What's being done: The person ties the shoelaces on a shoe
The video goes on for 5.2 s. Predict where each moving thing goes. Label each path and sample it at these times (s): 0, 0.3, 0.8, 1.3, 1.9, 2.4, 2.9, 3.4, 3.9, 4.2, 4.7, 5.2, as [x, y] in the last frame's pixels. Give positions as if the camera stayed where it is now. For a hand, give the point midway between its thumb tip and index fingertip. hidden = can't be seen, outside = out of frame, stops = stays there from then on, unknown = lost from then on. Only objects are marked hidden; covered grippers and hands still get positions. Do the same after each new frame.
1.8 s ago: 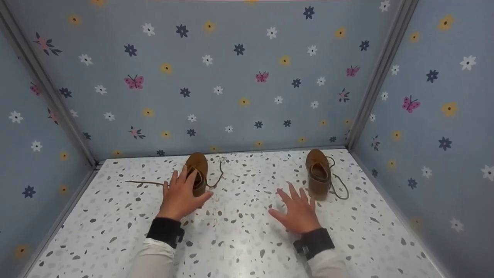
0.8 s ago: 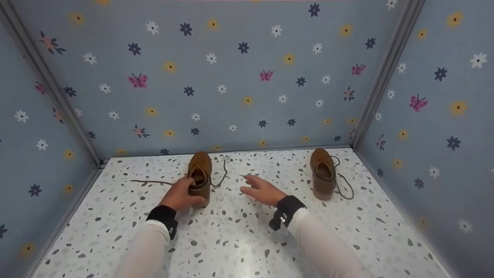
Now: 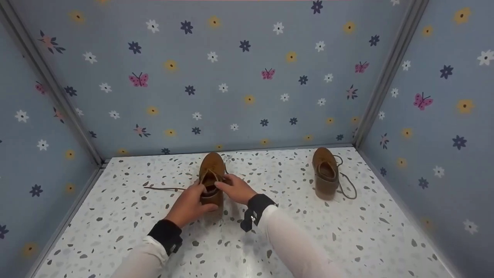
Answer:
brown suede shoe: [212, 182] [215, 185] [227, 185] [233, 200] [249, 210] stops
brown shoelace: [211, 172] [214, 176] [233, 180] [248, 191] [262, 200] [258, 202] [253, 202] [252, 202] [252, 203] [252, 202] [250, 202] [258, 194]
left hand: [205, 198] [210, 204] [219, 208] [226, 222] [245, 231] [234, 210] [226, 210] [217, 196] [217, 181] [216, 177] [222, 173] [237, 164]
right hand: [215, 175] [220, 174] [241, 190] [273, 194] [285, 193] [287, 193] [286, 193] [284, 189] [282, 185] [277, 171] [274, 171] [270, 158]

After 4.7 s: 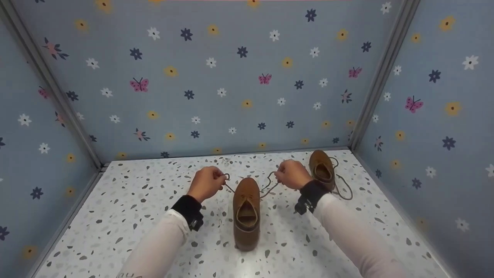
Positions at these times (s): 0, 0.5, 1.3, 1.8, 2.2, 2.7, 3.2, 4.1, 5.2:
brown shoelace: [248, 197] [255, 191] [263, 178] [261, 180] [258, 180] [255, 177] [258, 181] [258, 187] [263, 184]
left hand: [220, 175] [235, 166] [257, 174] [250, 185] [249, 184] [251, 188] [247, 186] [245, 185] [242, 183]
right hand: [271, 172] [267, 159] [264, 154] [263, 154] [259, 152] [251, 151] [259, 172] [264, 193] [278, 183]

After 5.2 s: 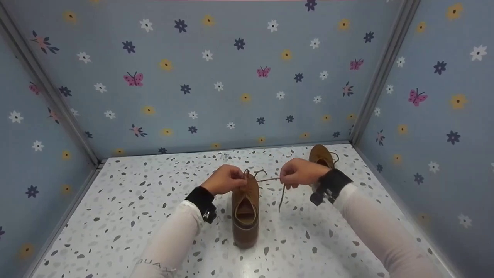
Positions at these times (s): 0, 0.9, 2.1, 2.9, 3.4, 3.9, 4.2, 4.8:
brown shoelace: [262, 181] [255, 176] [250, 184] [252, 186] [250, 188] [250, 192] [249, 192] [253, 188]
right hand: [277, 179] [261, 171] [250, 199] [257, 188] [251, 184] [250, 184] [249, 185] [258, 179]

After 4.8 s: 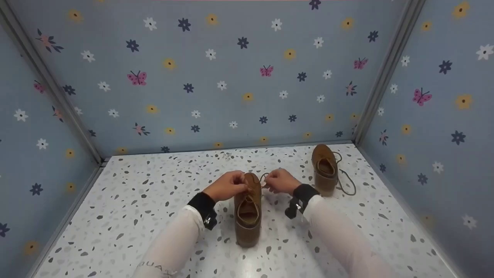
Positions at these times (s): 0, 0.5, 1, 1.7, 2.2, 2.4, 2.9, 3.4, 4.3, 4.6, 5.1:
brown shoelace: [255, 187] [262, 179] [259, 185] [253, 186] [251, 190] stops
left hand: [241, 184] [241, 180] [236, 170] [231, 165] [229, 164] [228, 164] [224, 173] [221, 182] [219, 178] stops
right hand: [261, 179] [280, 150] [276, 147] [262, 170] [269, 180] [270, 182] [280, 184] [284, 190] [281, 182] [278, 177] [283, 168]

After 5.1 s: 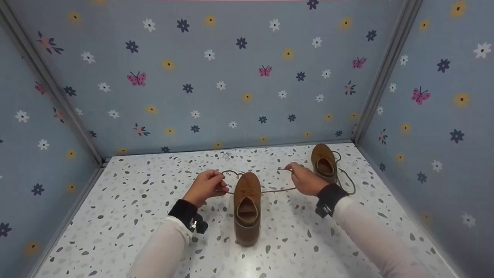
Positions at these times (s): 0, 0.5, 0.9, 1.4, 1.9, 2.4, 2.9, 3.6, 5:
brown shoelace: [249, 192] [248, 193] [247, 192] [249, 191] [247, 192] [231, 195] [231, 195] [231, 189] [231, 191]
left hand: [219, 174] [217, 174] [209, 173] [211, 182] [217, 200] [219, 204] [219, 203] [213, 186] [218, 186]
right hand: [282, 168] [284, 168] [282, 163] [281, 161] [261, 153] [220, 155] [240, 156] [240, 177] [231, 187]

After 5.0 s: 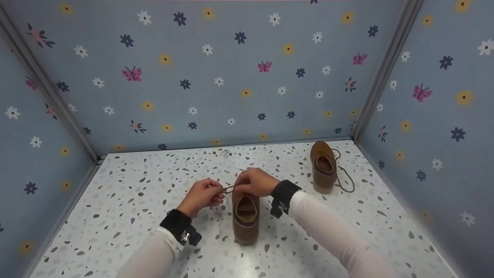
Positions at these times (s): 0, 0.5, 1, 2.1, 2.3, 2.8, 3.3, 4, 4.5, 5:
brown shoelace: [230, 189] [229, 190] [224, 189] [232, 189] [232, 189] [233, 188] [231, 187] [228, 187] [235, 191] [240, 191]
left hand: [216, 184] [215, 186] [208, 176] [223, 186] [220, 185] [223, 188] [222, 182] [220, 180] [227, 189] [233, 189]
right hand: [230, 186] [232, 186] [234, 186] [236, 189] [237, 189] [237, 189] [239, 186] [243, 181] [247, 179] [246, 179]

